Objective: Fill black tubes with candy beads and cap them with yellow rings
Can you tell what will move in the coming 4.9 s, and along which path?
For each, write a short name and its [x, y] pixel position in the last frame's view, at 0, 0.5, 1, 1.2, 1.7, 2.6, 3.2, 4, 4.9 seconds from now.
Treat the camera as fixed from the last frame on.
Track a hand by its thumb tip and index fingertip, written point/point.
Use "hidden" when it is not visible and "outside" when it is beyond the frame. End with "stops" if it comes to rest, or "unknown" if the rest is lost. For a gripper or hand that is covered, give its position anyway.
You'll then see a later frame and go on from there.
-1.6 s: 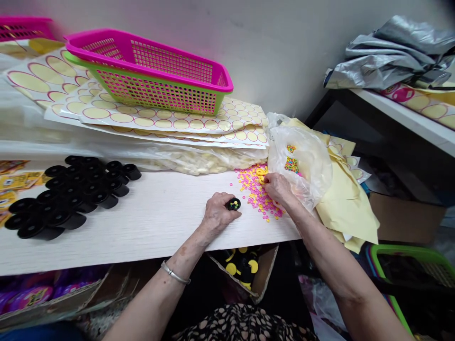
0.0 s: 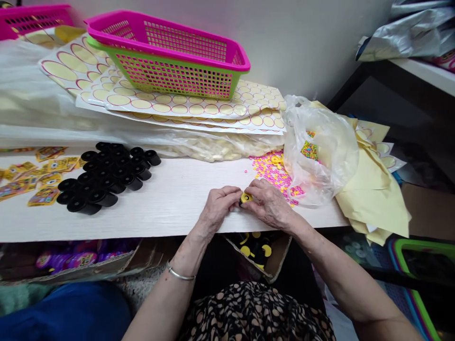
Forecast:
black plastic tube: [242, 202] [245, 205] [244, 208] [243, 208] [250, 217] [245, 208] [244, 208] [273, 262] [278, 264]
yellow ring cap: [245, 198] [249, 201] [247, 202] [246, 201] [254, 209] [252, 198] [247, 200] [280, 257] [286, 267]
left hand: [243, 196]/[247, 195] [248, 193]/[249, 196] [245, 190]/[245, 197] [244, 190]/[244, 199] [260, 219]/[257, 209] [250, 195]/[249, 200] [251, 213]/[251, 206] [288, 268]/[286, 255] [285, 271]/[290, 258]
right hand: [243, 204]/[244, 202] [248, 190]/[244, 197] [245, 187]/[246, 197] [244, 188]/[246, 198] [260, 202]/[253, 210] [243, 200]/[243, 201] [243, 201]/[248, 203] [301, 278]/[277, 239] [282, 281]/[268, 249]

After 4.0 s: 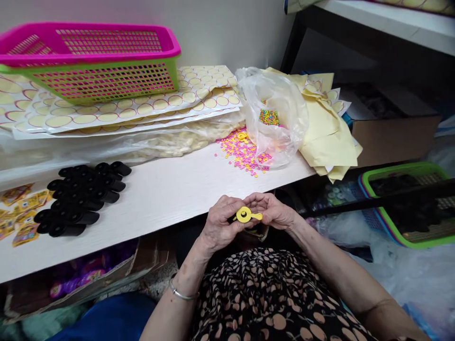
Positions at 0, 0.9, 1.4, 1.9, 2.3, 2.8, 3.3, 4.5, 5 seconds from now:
black plastic tube: [242, 222] [251, 222] [266, 209] [239, 217] hidden hidden hidden hidden hidden
yellow ring cap: [245, 215] [255, 222] [270, 216] [236, 222] hidden hidden hidden hidden hidden
black plastic tube: [121, 170] [121, 170] [121, 170] [121, 170] [121, 170] [121, 170] hidden [254, 127] hidden
left hand: [255, 222]/[253, 213] [258, 227]/[260, 215] [214, 211]/[215, 206] [214, 183]/[215, 178] [200, 158]/[203, 162] [154, 165]/[155, 165] [121, 169]/[119, 171] [261, 131]/[257, 118] unknown
right hand: [263, 225]/[245, 204] [253, 234]/[241, 215] [262, 223]/[259, 204] [233, 226]/[238, 218] [251, 190]/[247, 192] [238, 140]/[236, 141] [239, 137]/[235, 140] [264, 103]/[266, 107] [284, 92]/[270, 109]

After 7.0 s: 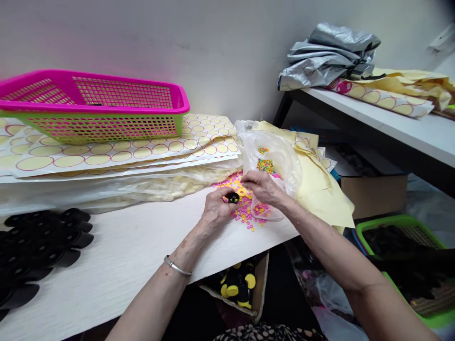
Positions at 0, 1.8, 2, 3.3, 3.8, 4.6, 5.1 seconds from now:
black plastic tube: [232, 198] hidden hidden [216, 226] stops
handful of colorful candy beads: [234, 198] hidden hidden [220, 225] stops

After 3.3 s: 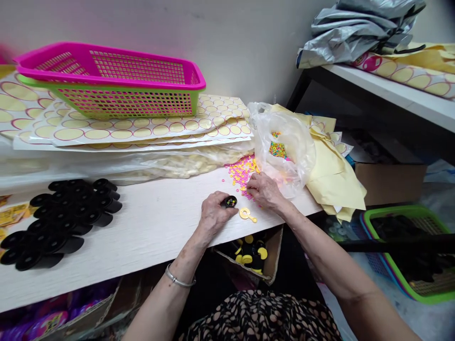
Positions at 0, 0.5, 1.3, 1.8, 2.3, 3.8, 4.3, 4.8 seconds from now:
right hand: [251, 189]/[249, 193] [239, 190]/[239, 193] [237, 183]/[234, 187] [239, 189]/[236, 191] [238, 187]/[237, 191] [235, 202]/[233, 206] [235, 202]/[233, 210] [244, 204]/[241, 206]

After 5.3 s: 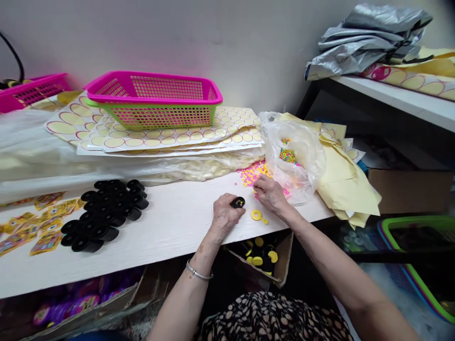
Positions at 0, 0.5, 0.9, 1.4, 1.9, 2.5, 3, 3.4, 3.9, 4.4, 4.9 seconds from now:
black plastic tube: [238, 203] [217, 206] [224, 210] [225, 211] [224, 213] [222, 215] [225, 211] [226, 212] [223, 214] [225, 220] [227, 219]
yellow ring cap: [257, 215] [257, 215] [257, 215] [257, 215] [257, 215] [257, 215] [257, 215] [254, 212] [225, 211] [228, 215] [229, 212]
handful of colorful candy beads: [240, 202] [219, 206] [225, 210] [226, 211] hidden hidden hidden hidden hidden hidden hidden
left hand: [242, 209]/[241, 203] [225, 211]/[220, 203] [229, 216]/[227, 208] [231, 217]/[228, 210] [229, 217]/[228, 212] [227, 216]/[228, 216] [231, 217]/[229, 210] [233, 218]/[229, 211] [229, 218]/[229, 213] [228, 205]/[230, 211] [228, 203]/[229, 210]
right hand: [256, 187]/[253, 192] [240, 186]/[238, 188] [244, 199]/[243, 201] [239, 199]/[239, 202] [229, 207]/[230, 213] [228, 211]/[226, 214] [247, 196]/[247, 199] [250, 216]/[254, 216] [227, 215]/[229, 216] [223, 209]/[224, 209] [223, 202]/[228, 211]

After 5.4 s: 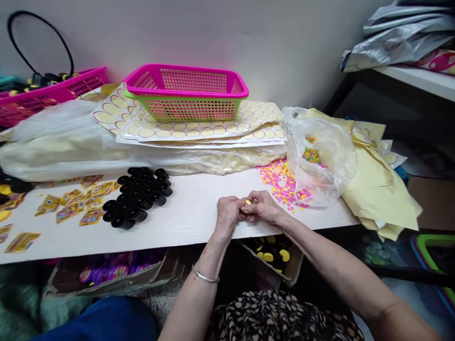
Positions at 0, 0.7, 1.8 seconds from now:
black plastic tube: [245, 212] [265, 244] hidden
yellow ring cap: [247, 203] [270, 237] [292, 274]
left hand: [248, 201]/[246, 209] [276, 249]/[270, 234] [289, 280]/[294, 273]
right hand: [240, 211]/[247, 209] [281, 266]/[268, 232] [292, 292]/[276, 266]

